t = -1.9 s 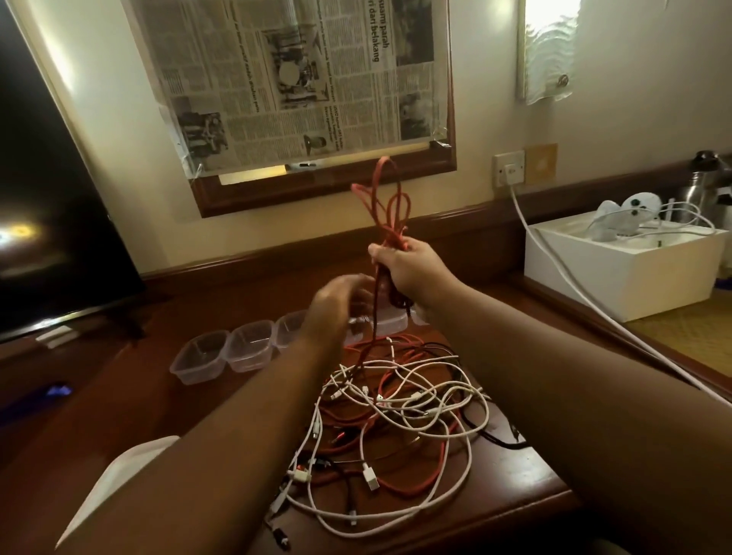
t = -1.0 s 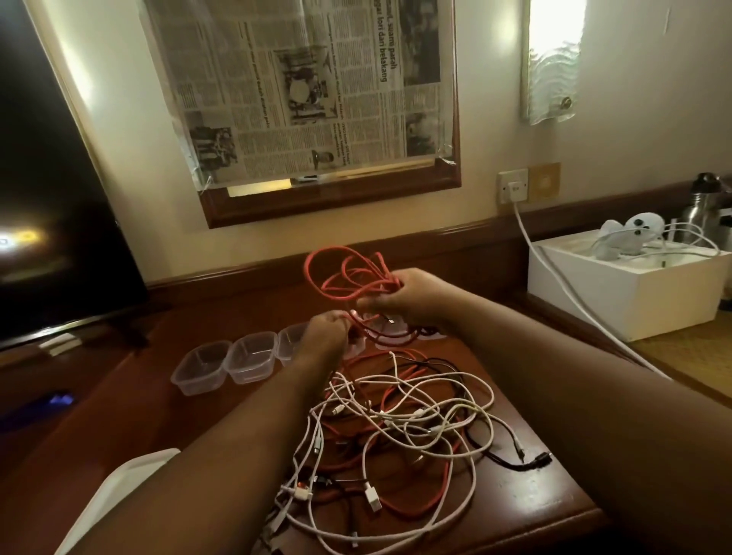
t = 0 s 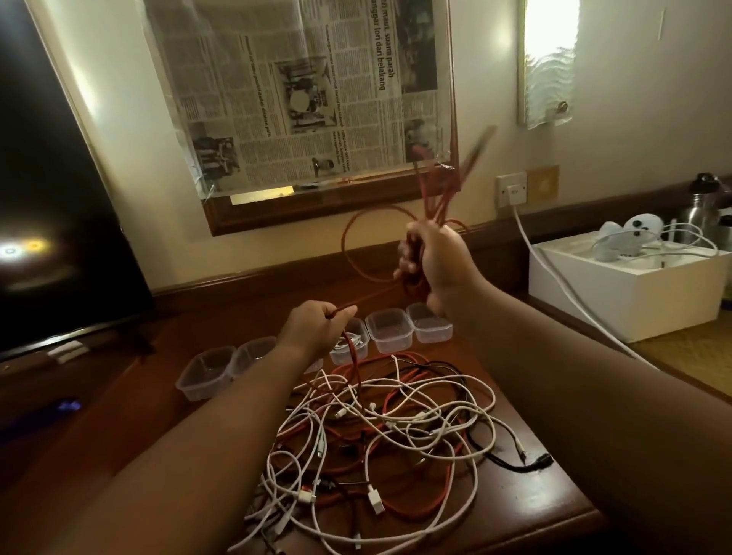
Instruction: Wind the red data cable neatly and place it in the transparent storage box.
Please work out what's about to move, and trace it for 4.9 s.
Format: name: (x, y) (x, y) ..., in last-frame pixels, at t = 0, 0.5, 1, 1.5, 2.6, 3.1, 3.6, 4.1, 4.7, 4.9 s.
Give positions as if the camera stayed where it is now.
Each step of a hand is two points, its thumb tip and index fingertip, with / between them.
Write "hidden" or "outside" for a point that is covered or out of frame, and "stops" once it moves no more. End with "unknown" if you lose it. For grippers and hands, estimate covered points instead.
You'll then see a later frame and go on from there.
red data cable: (426, 229) (356, 260) (337, 303) (410, 264) (356, 312) (385, 300) (428, 278) (378, 339) (362, 526) (351, 363)
left hand: (352, 309)/(343, 331) (330, 244)/(323, 241) (322, 293)/(316, 297) (345, 338)/(339, 346) (256, 315)/(269, 319) (239, 320)/(247, 316) (260, 304)/(269, 312) (361, 346)/(373, 347) (273, 308)/(299, 360) (260, 314)/(291, 357)
right hand: (407, 229)/(405, 235) (353, 285)/(352, 277) (350, 327)/(352, 327) (399, 247)/(390, 252) (365, 342)/(371, 343) (381, 313)/(386, 324) (410, 278)/(408, 294) (356, 316)/(345, 337) outside/(395, 530) (368, 467)/(329, 420)

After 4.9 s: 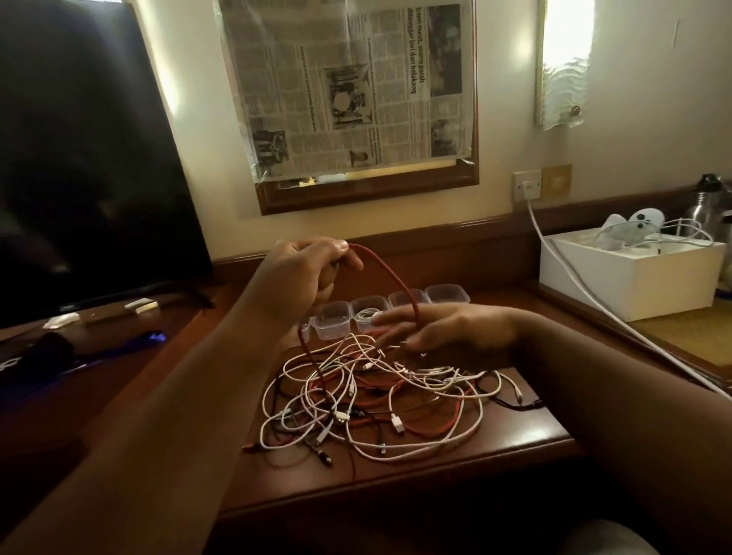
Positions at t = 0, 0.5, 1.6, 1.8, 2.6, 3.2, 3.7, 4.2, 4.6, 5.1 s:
red data cable: (395, 280) (350, 284) (390, 274) (364, 314) (369, 295) (373, 308) (387, 285) (402, 262) (380, 299) (391, 266)
left hand: (337, 240)/(357, 267) (311, 261)/(325, 274) (379, 325)/(388, 328) (367, 307)/(363, 316) (360, 293)/(362, 302) (355, 301)/(354, 310) (367, 304)/(372, 304) (385, 310)/(396, 307) (381, 301)/(367, 298) (377, 296)/(385, 304)
right hand: (403, 351)/(373, 331) (365, 316)/(385, 329) (371, 293)/(375, 300) (362, 296)/(375, 333) (382, 252)/(378, 302) (371, 260)/(370, 324) (360, 299)/(385, 318) (404, 224)/(377, 258) (376, 249)/(376, 315) (432, 216)/(381, 254)

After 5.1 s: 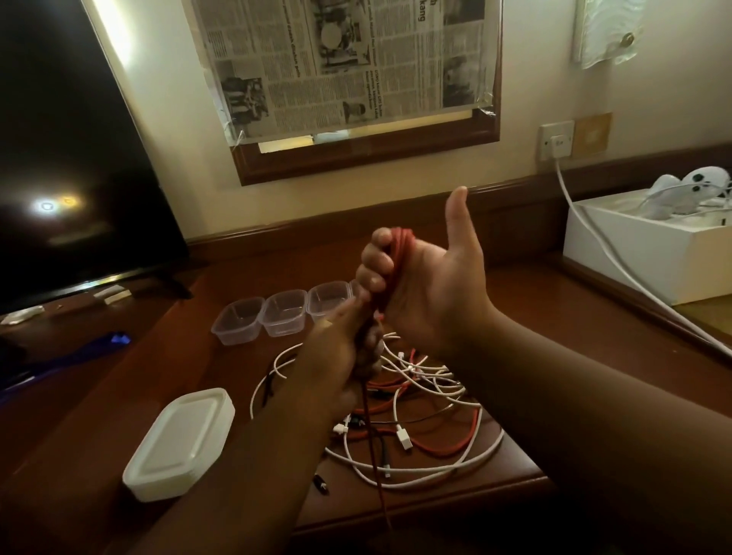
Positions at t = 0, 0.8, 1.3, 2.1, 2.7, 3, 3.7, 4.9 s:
red data cable: (396, 261) (394, 245) (377, 312) (394, 280) (385, 302) (400, 239) (395, 295) (415, 279)
left hand: (377, 298)/(387, 311) (371, 307)/(381, 332) (369, 280)/(361, 299) (343, 283)/(356, 286) (346, 279)/(337, 281) (380, 307)/(391, 289) (355, 299)/(363, 299) (376, 316)/(395, 311)
right hand: (452, 190)/(380, 248) (427, 171)/(375, 247) (376, 234)/(376, 335) (435, 195)/(378, 270) (382, 209)/(361, 315) (471, 174)/(369, 206) (432, 205)/(362, 270) (396, 226)/(398, 261)

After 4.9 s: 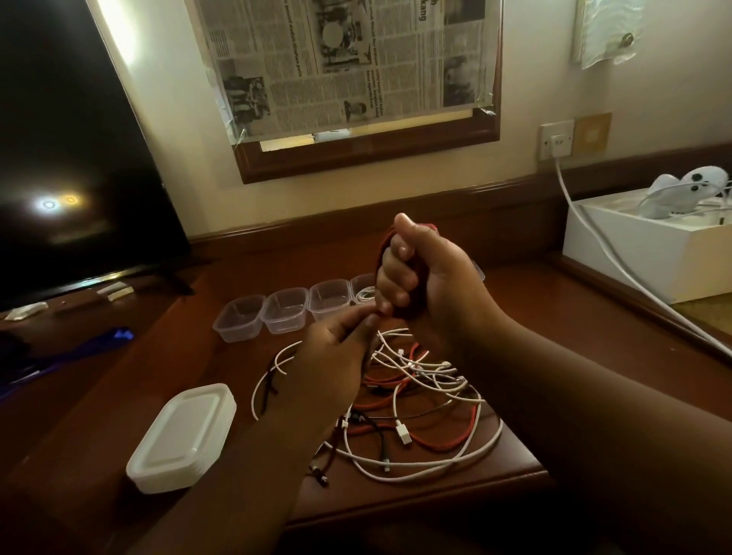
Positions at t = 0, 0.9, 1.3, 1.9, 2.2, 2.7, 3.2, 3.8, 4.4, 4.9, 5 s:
red data cable: (414, 275) (382, 331) (388, 315) (377, 309) (373, 314) (376, 326) (382, 325) (384, 328) (394, 330) (374, 323) (366, 330)
left hand: (376, 312)/(395, 307) (356, 297)/(372, 298) (369, 302)/(376, 272) (362, 283)/(381, 281) (359, 291)/(372, 287) (362, 303)/(376, 297) (364, 304)/(375, 296) (367, 305)/(376, 293) (366, 321)/(379, 306) (345, 328)/(366, 314) (355, 325)/(372, 311)
right hand: (396, 222)/(398, 257) (349, 311)/(379, 327) (356, 303)/(358, 314) (380, 306)/(359, 301) (373, 311)/(363, 311) (398, 316)/(373, 317) (379, 302)/(371, 301) (384, 297)/(381, 304) (394, 284)/(393, 298) (384, 271)/(381, 288) (373, 279)/(373, 294)

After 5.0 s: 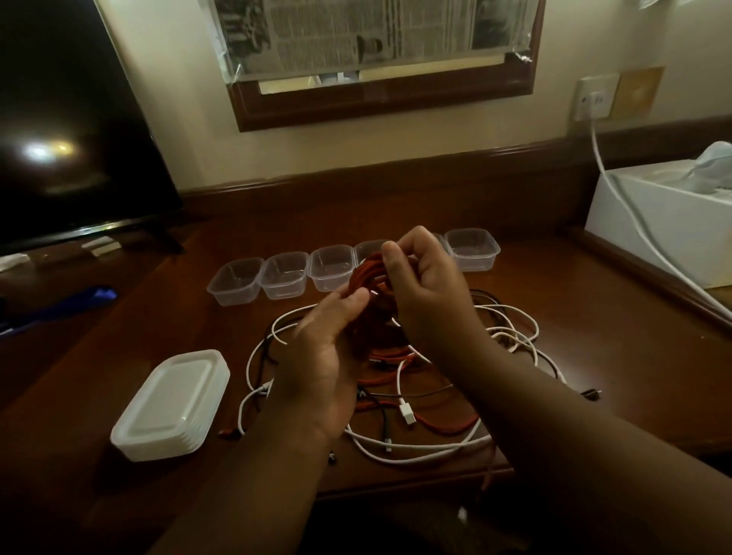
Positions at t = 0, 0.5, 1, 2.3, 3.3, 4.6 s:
red data cable: (375, 303) (371, 296) (423, 265) (373, 272) (379, 277) (366, 266)
left hand: (362, 298)/(382, 282) (379, 307)/(381, 261) (370, 317)/(393, 306) (375, 289)/(386, 271) (367, 288)/(363, 270) (363, 276)/(378, 281)
right hand: (386, 244)/(386, 262) (371, 255)/(375, 257) (420, 215)/(424, 229) (401, 236)/(387, 248) (374, 256)/(386, 253) (385, 265)/(369, 280)

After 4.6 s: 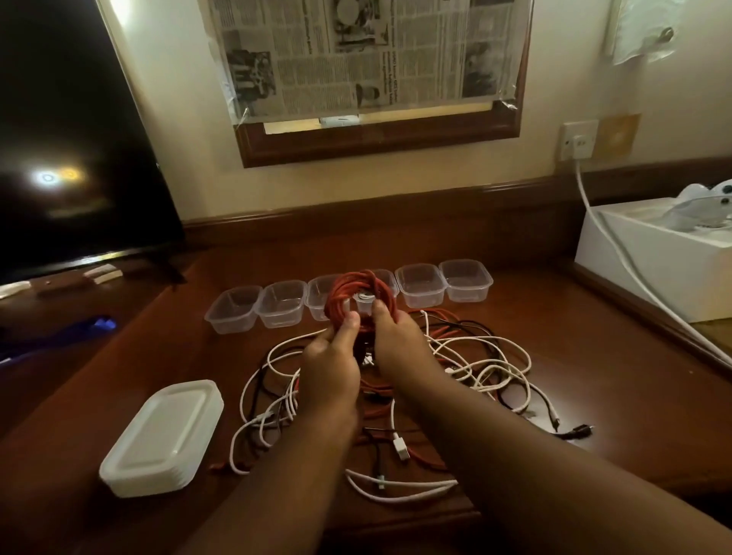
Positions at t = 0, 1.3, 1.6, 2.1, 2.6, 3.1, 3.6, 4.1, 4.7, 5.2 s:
red data cable: (360, 301) (383, 284) (378, 282) (376, 288) (373, 289) (348, 306) (350, 327) (342, 317) (372, 346) (391, 344)
left hand: (358, 311)/(372, 316) (361, 323)/(363, 313) (369, 330)/(374, 329) (346, 305)/(355, 298) (341, 303)/(356, 292) (335, 314)/(341, 302) (355, 350)/(337, 318) (353, 331)/(332, 310) (366, 335)/(375, 309) (383, 335)/(389, 318)
right hand: (379, 300)/(363, 315) (392, 286)/(388, 291) (390, 286)/(381, 291) (377, 292)/(373, 294) (371, 298)/(358, 313) (364, 297)/(348, 323) (363, 322)/(355, 346) (353, 329)/(348, 325) (383, 328)/(376, 335) (404, 314)/(396, 318)

